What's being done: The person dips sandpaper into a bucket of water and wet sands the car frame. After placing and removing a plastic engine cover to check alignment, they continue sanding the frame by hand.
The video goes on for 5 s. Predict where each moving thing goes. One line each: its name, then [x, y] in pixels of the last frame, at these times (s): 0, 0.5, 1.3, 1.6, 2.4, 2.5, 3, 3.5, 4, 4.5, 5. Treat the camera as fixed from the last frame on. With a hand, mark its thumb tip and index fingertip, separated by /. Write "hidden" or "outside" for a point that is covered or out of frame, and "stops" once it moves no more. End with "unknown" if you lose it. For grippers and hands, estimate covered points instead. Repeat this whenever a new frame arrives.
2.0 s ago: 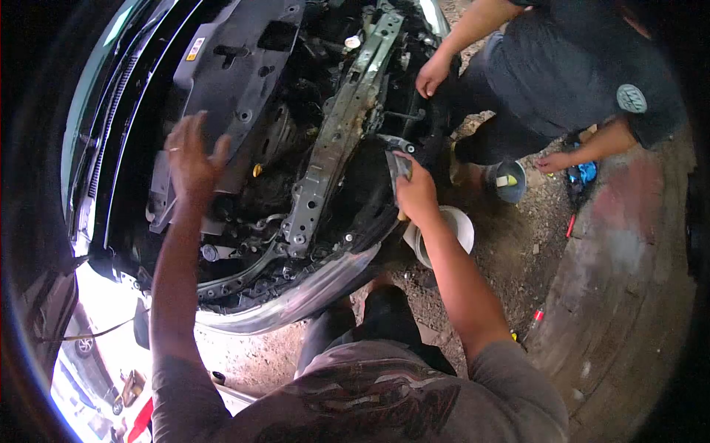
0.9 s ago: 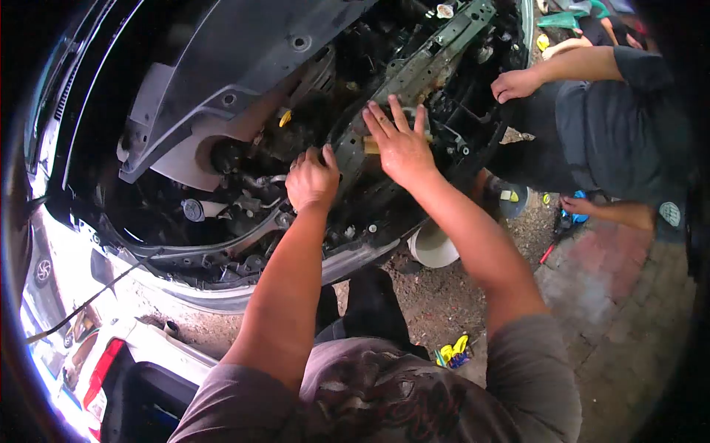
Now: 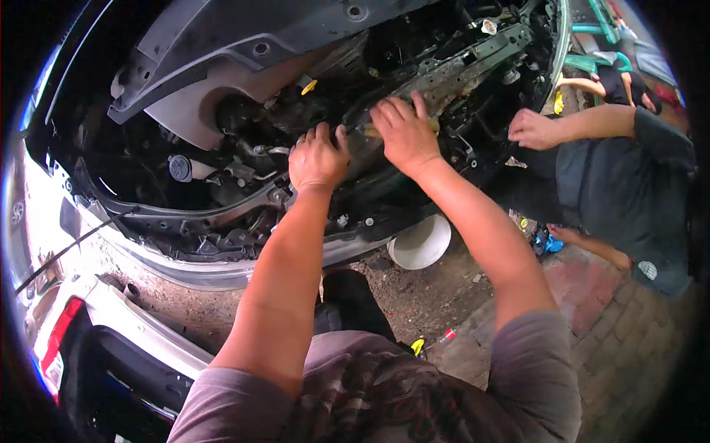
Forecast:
dark gray sandpaper with yellow backing: [399, 124] [411, 148] [404, 141] [402, 145] [404, 144] [399, 161] [401, 148] [419, 143] [418, 146] [451, 122] [418, 121]
right hand: [380, 126]/[372, 109] [393, 147]/[395, 119] [383, 133]/[399, 105] [387, 141]/[401, 114] [391, 145]/[406, 112] [383, 159]/[397, 127] [386, 149]/[408, 117] [404, 140]/[431, 114] [405, 152]/[430, 119] [444, 135]/[467, 110] [428, 125]/[436, 102]

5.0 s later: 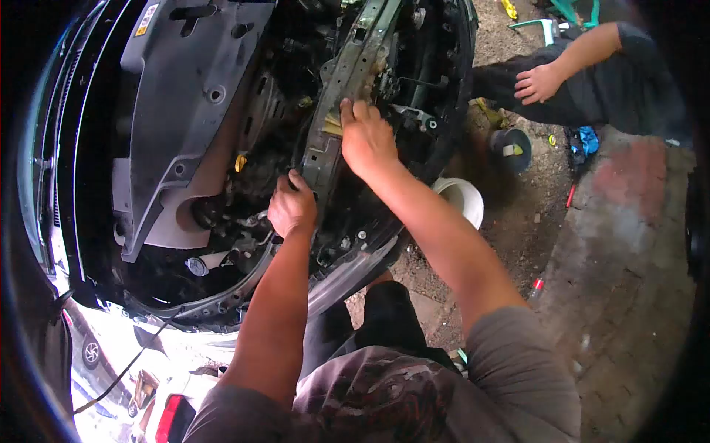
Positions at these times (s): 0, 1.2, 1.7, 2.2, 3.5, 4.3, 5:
dark gray sandpaper with yellow backing: [346, 124] [348, 120] [378, 70] [379, 84] [408, 44] [372, 36] [379, 20]
right hand: [357, 121]/[350, 97] [350, 130]/[353, 106] [359, 87]/[360, 61] [358, 95]/[364, 77] [378, 48]/[379, 23] [360, 53]/[346, 35] [375, 31]/[353, 16]

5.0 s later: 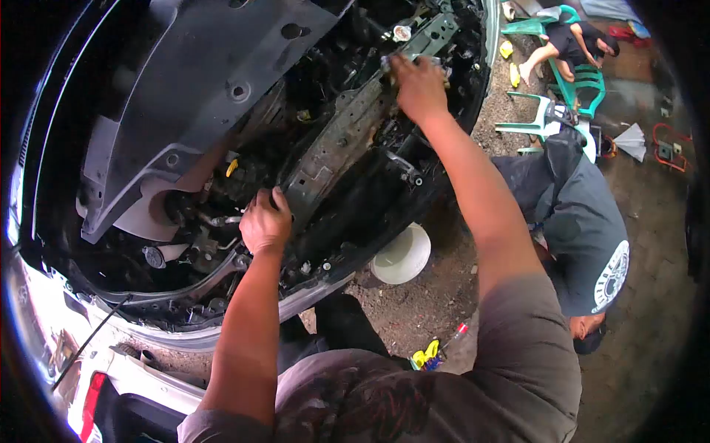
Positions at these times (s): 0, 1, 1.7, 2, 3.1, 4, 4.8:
dark gray sandpaper with yellow backing: [415, 71] [380, 110] [378, 114] [376, 114] [403, 135] [398, 138] [394, 230]
right hand: [406, 80]/[393, 57] [365, 109]/[360, 82] [364, 122]/[361, 93] [358, 128]/[357, 98] [363, 124]/[392, 100] [356, 126]/[384, 102] [495, 137]/[497, 123]

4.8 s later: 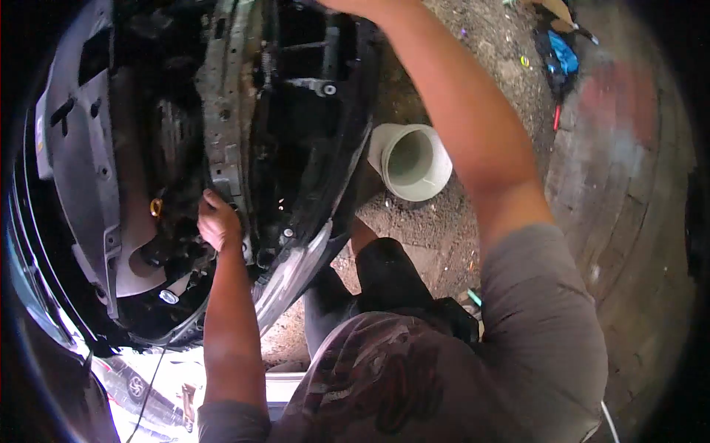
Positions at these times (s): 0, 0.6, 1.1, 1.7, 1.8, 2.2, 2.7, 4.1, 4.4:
dark gray sandpaper with yellow backing: [385, 145] [418, 174] [398, 162] [363, 72] [277, 93] [252, 117] [265, 121] [261, 147] [262, 134]
left hand: [209, 189]/[209, 197] [194, 212]/[173, 208] [188, 211]/[181, 210] [209, 162]/[195, 162] [209, 161]/[197, 163] [210, 160]/[199, 162] [211, 159]/[201, 161] [216, 234]/[205, 222] [214, 199]/[207, 201]
right hand: outside [417, 166]/[420, 159] [400, 153]/[397, 152] [379, 97]/[380, 73] [296, 106]/[288, 72] [246, 152]/[238, 124] [252, 149]/[239, 115] [264, 167]/[243, 131] [255, 159]/[244, 121]

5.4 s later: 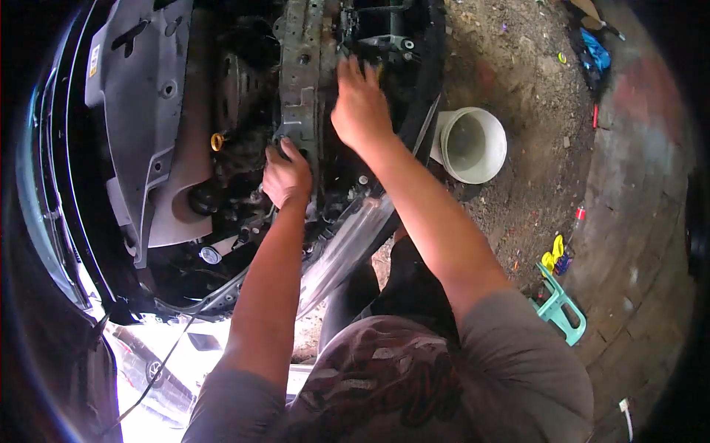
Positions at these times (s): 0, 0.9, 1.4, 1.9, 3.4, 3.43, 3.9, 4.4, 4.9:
dark gray sandpaper with yellow backing: [362, 66] [346, 84] [327, 95] [302, 114] [276, 87] [274, 89] [286, 92] [324, 83] [312, 91]
right hand: [344, 106]/[343, 70] [331, 118]/[325, 88] [318, 120]/[305, 88] [314, 145]/[288, 123] [285, 99]/[269, 78] [282, 99]/[264, 81] [291, 104]/[269, 97] [289, 88]/[281, 80] [287, 99]/[280, 92]

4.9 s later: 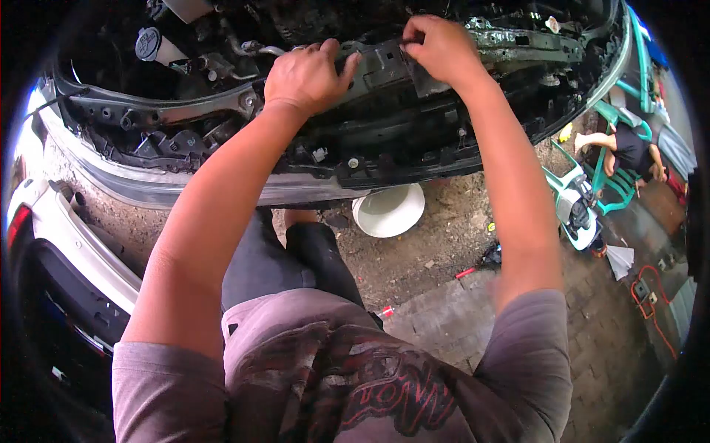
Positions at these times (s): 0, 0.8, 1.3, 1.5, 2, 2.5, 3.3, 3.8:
dark gray sandpaper with yellow backing: [425, 73] [414, 72] [491, 28] [443, 44] [440, 54] [439, 58] [487, 61] [451, 73]
right hand: [408, 48]/[412, 38] [405, 40]/[408, 36] [478, 22]/[475, 6] [428, 72]/[422, 58] [415, 82]/[416, 52] [414, 81]/[421, 47] [440, 73]/[446, 46] [412, 85]/[437, 55]

